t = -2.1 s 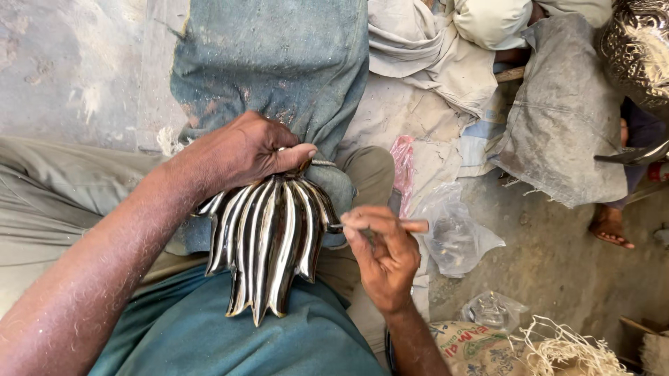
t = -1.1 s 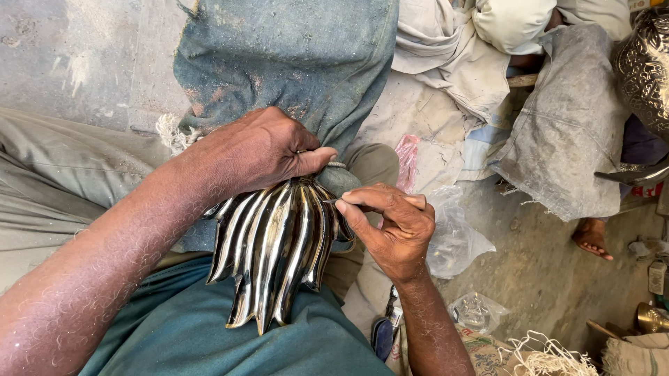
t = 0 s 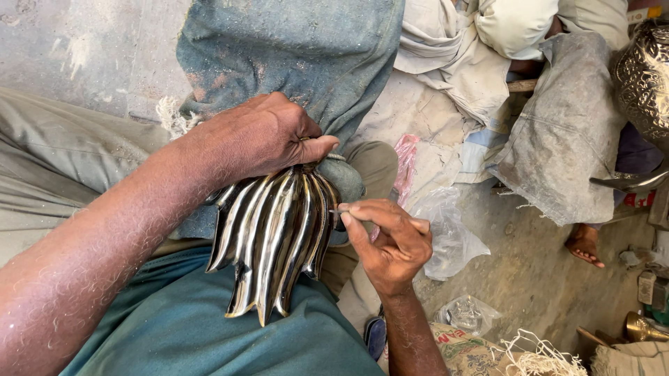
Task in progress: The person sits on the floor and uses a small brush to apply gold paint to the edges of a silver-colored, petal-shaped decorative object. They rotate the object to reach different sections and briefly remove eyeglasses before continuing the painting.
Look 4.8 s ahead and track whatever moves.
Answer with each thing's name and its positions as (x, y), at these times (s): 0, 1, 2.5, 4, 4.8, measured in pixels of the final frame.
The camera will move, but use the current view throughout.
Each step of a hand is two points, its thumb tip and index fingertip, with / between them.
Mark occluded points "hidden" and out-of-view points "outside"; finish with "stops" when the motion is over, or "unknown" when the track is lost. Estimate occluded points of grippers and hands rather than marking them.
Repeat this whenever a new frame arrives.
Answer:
silver petal-shaped ornament: (272, 230) (272, 230) (274, 225) (276, 219) (282, 176)
small wooden-handled brush: (378, 218) (376, 219) (374, 247) (362, 269) (382, 250)
left hand: (335, 146)/(314, 148) (333, 147)/(307, 148) (332, 142)/(311, 143) (335, 134)/(310, 134) (259, 81)/(245, 87)
right hand: (346, 215)/(354, 210) (343, 218)/(352, 212) (341, 241)/(352, 231) (329, 264)/(336, 255) (359, 240)/(361, 234)

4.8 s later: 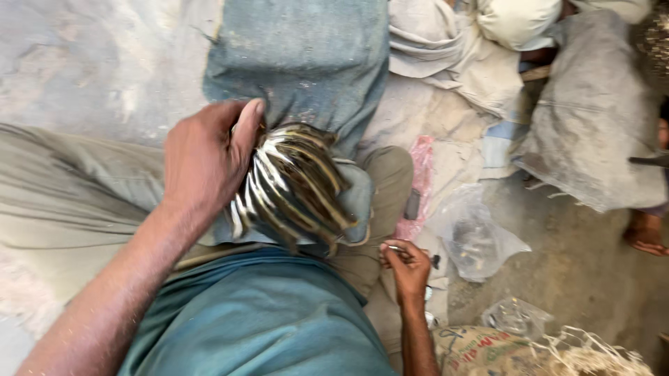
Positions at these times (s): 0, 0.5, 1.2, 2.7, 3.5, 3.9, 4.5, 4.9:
small wooden-handled brush: (408, 254) (410, 244) (395, 160) (375, 159) (371, 146) (374, 148) (389, 169) (392, 181)
left hand: (257, 110)/(251, 117) (318, 153)/(294, 89) (289, 128)/(260, 127) (283, 120)/(254, 121) (286, 125)/(260, 122) (286, 123)/(260, 118) (283, 119)/(253, 120) (264, 120)/(238, 125)
right hand: (383, 246)/(385, 240) (394, 235)/(399, 229) (369, 166)/(378, 151) (347, 171)/(353, 161) (339, 151)/(347, 139) (340, 157)/(348, 145) (362, 181)/(371, 169) (356, 183)/(374, 169)

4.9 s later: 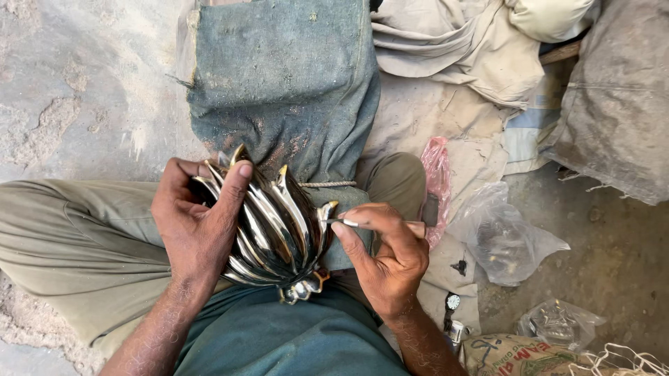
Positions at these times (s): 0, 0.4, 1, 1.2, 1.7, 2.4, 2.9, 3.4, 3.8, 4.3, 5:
small wooden-handled brush: (375, 226) (362, 222) (358, 217) (356, 222) (361, 237) (367, 259) (367, 272) (375, 238) (361, 215) (361, 218) (370, 248)
left hand: (239, 171)/(215, 180) (232, 175)/(208, 183) (231, 175)/(206, 182) (227, 174)/(203, 180) (231, 167)/(206, 178) (236, 162)/(211, 173) (241, 159)/(215, 170) (237, 157)/(214, 170) (237, 162)/(213, 169) (235, 161)/(209, 167) (241, 155)/(213, 165)
right hand: (338, 228)/(353, 216) (328, 220)/(337, 208) (323, 217)/(328, 204) (323, 223)/(328, 212) (329, 236)/(337, 230) (337, 252)/(347, 248) (336, 263)/(346, 261) (341, 235)/(351, 230) (328, 215)/(337, 202) (327, 219)/(333, 207) (336, 245)/(347, 237)

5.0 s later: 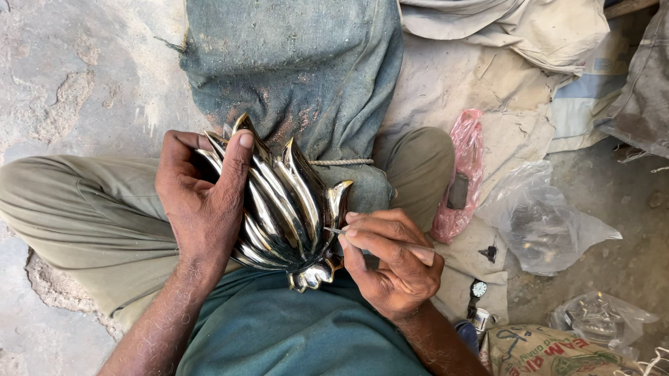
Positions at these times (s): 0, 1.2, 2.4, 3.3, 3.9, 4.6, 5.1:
silver petal-shaped ornament: (280, 209) (281, 213) (260, 213) (267, 219) stops
small wooden-handled brush: (378, 242) (360, 163) (323, 174) (391, 160) (387, 170) (383, 179) (379, 180)
left hand: (242, 139)/(213, 150) (263, 168)/(244, 167) (258, 167)/(237, 169) (317, 171)/(288, 144) (321, 171)/(295, 143) (323, 171)/(300, 147) (323, 170)/(304, 143)
right hand: (343, 237)/(353, 230) (327, 163)/(335, 149) (299, 172)/(294, 160) (358, 184)/(358, 172) (353, 190)/(351, 179) (349, 199)/(349, 188) (347, 200)/(345, 189)

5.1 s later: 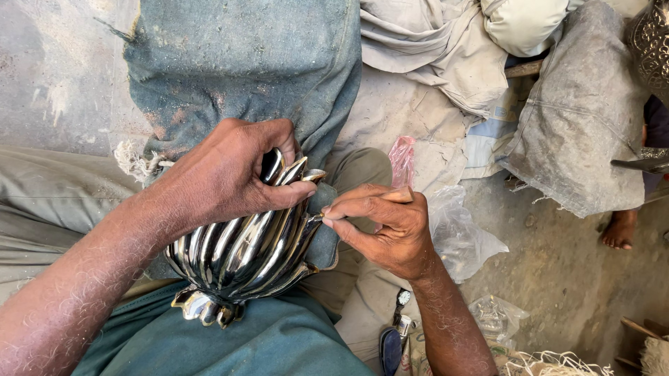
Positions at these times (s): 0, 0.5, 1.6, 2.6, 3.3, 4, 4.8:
silver petal-shaped ornament: (238, 242) (241, 246) (248, 246) (247, 243) (251, 240) (253, 236) (253, 234)
small wooden-handled brush: (365, 206) (393, 220) (348, 200) (347, 233) (345, 247) (350, 274) (343, 278)
left hand: (308, 192)/(287, 164) (308, 189)/(281, 162) (281, 172)/(241, 160) (277, 168)/(241, 157) (275, 166)/(238, 158) (275, 163)/(238, 154) (274, 159)/(238, 152)
right hand: (331, 223)/(333, 213) (353, 222)/(359, 220) (310, 201)/(313, 191) (313, 235)/(316, 227) (312, 240)/(318, 232) (319, 264)/(337, 251) (311, 262)/(320, 260)

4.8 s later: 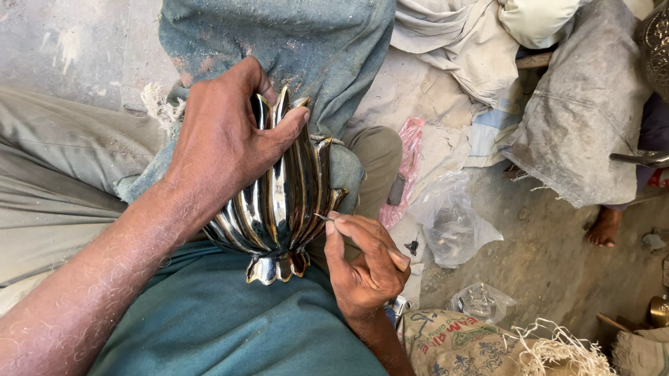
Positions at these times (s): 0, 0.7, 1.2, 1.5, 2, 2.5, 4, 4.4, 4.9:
silver petal-shaped ornament: (274, 190) (277, 187) (276, 186) (277, 185) (276, 188) (286, 186) (287, 180) (279, 178) (277, 178)
small wooden-handled brush: (362, 238) (357, 253) (353, 259) (352, 260) (360, 263) (371, 257) (384, 155) (378, 149) (377, 147)
left hand: (302, 115)/(266, 105) (305, 110)/(267, 99) (304, 108)/(267, 100) (304, 109)/(269, 99) (300, 110)/(265, 99) (299, 105)/(265, 100) (315, 105)/(277, 94) (311, 109)/(277, 94) (307, 107)/(274, 96)
right hand: (329, 223)/(341, 218) (323, 238)/(335, 235) (320, 246)/(330, 241) (318, 248)/(330, 243) (332, 251)/(342, 252) (336, 245)/(353, 240) (349, 155)/(359, 142) (344, 148)/(352, 137) (342, 148)/(350, 135)

